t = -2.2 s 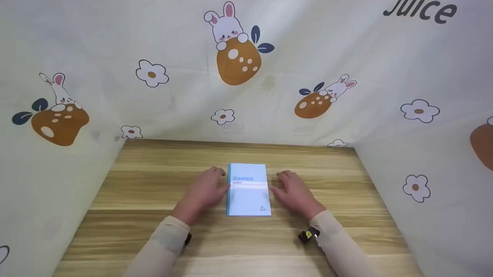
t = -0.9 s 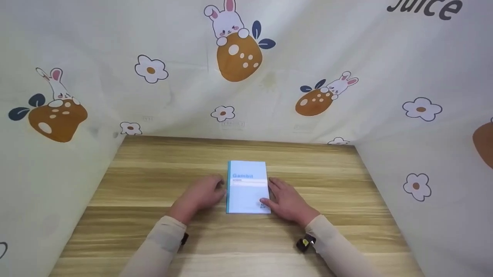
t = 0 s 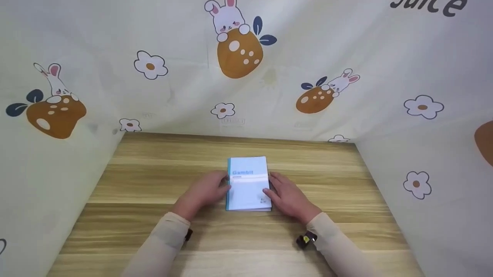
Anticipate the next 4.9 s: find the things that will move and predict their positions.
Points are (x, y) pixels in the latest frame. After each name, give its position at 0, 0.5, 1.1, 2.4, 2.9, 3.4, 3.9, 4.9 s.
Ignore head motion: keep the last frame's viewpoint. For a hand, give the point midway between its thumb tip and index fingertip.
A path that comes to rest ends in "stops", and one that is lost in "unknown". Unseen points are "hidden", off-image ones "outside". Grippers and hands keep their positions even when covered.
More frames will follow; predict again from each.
light blue notebook with white pages: (248, 184) (249, 183) (249, 184) (248, 186) (248, 184) (245, 183) (236, 182) (230, 181)
left hand: (227, 185) (234, 183) (248, 175) (251, 169) (241, 163) (225, 160) (207, 164) (210, 187)
right hand: (263, 184) (262, 181) (259, 176) (259, 175) (264, 177) (267, 178) (269, 179) (271, 182)

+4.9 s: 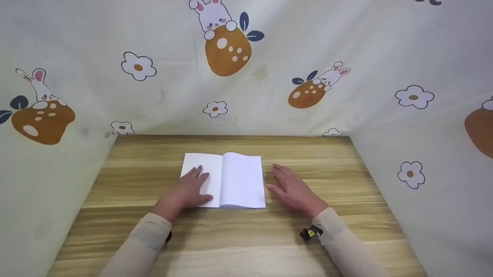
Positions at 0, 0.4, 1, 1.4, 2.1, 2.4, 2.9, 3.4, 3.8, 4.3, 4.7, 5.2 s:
left hand: (206, 186) (208, 189) (207, 189) (209, 190) (208, 191) (209, 191) (223, 194) (230, 200) (232, 199) (235, 199) (232, 197) (227, 192)
right hand: (266, 179) (262, 187) (254, 194) (251, 195) (248, 199) (248, 201) (250, 202) (250, 199) (250, 196) (251, 194) (250, 191) (257, 187)

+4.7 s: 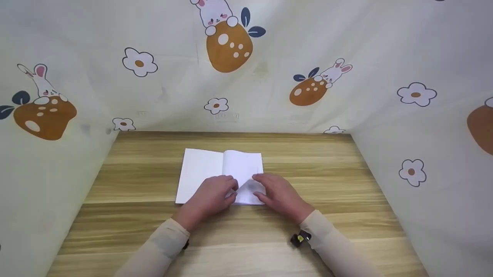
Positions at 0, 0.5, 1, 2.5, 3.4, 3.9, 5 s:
left hand: (233, 194) (227, 189) (214, 184) (180, 191) (212, 185) (211, 188) (211, 189)
right hand: (251, 187) (257, 184) (262, 184) (269, 184) (268, 186) (264, 188) (253, 198)

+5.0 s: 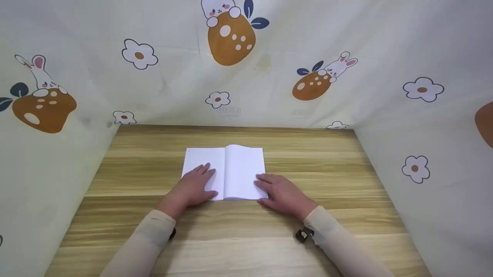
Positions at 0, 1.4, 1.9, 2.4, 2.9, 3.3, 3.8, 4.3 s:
right hand: (254, 193) (260, 191) (260, 191) (258, 187) (253, 183) (249, 180) (243, 176) (241, 176)

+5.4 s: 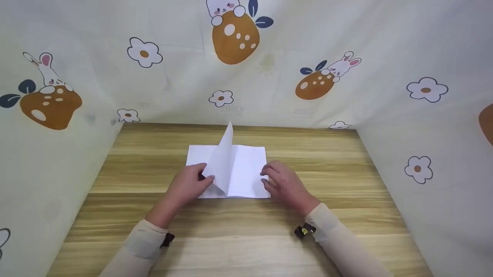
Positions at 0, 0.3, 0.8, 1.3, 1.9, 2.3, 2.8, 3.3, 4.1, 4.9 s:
left hand: (208, 181) (200, 180) (189, 186) (184, 193) (184, 197) (185, 186) (214, 178) (212, 182) unknown
right hand: (259, 180) (261, 180) (265, 181) (268, 182) (270, 183) (270, 183) (269, 185) (262, 187) stops

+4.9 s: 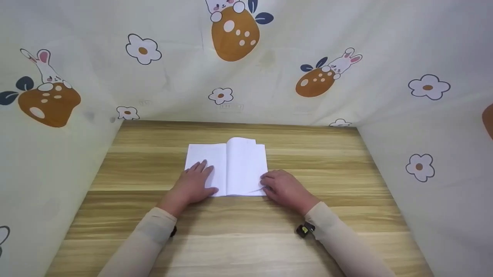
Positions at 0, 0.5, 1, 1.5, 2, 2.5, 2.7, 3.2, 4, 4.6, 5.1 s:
right hand: (260, 188) (262, 187) (263, 185) (263, 183) (262, 182) (262, 181) (264, 179) (269, 181) (272, 182) stops

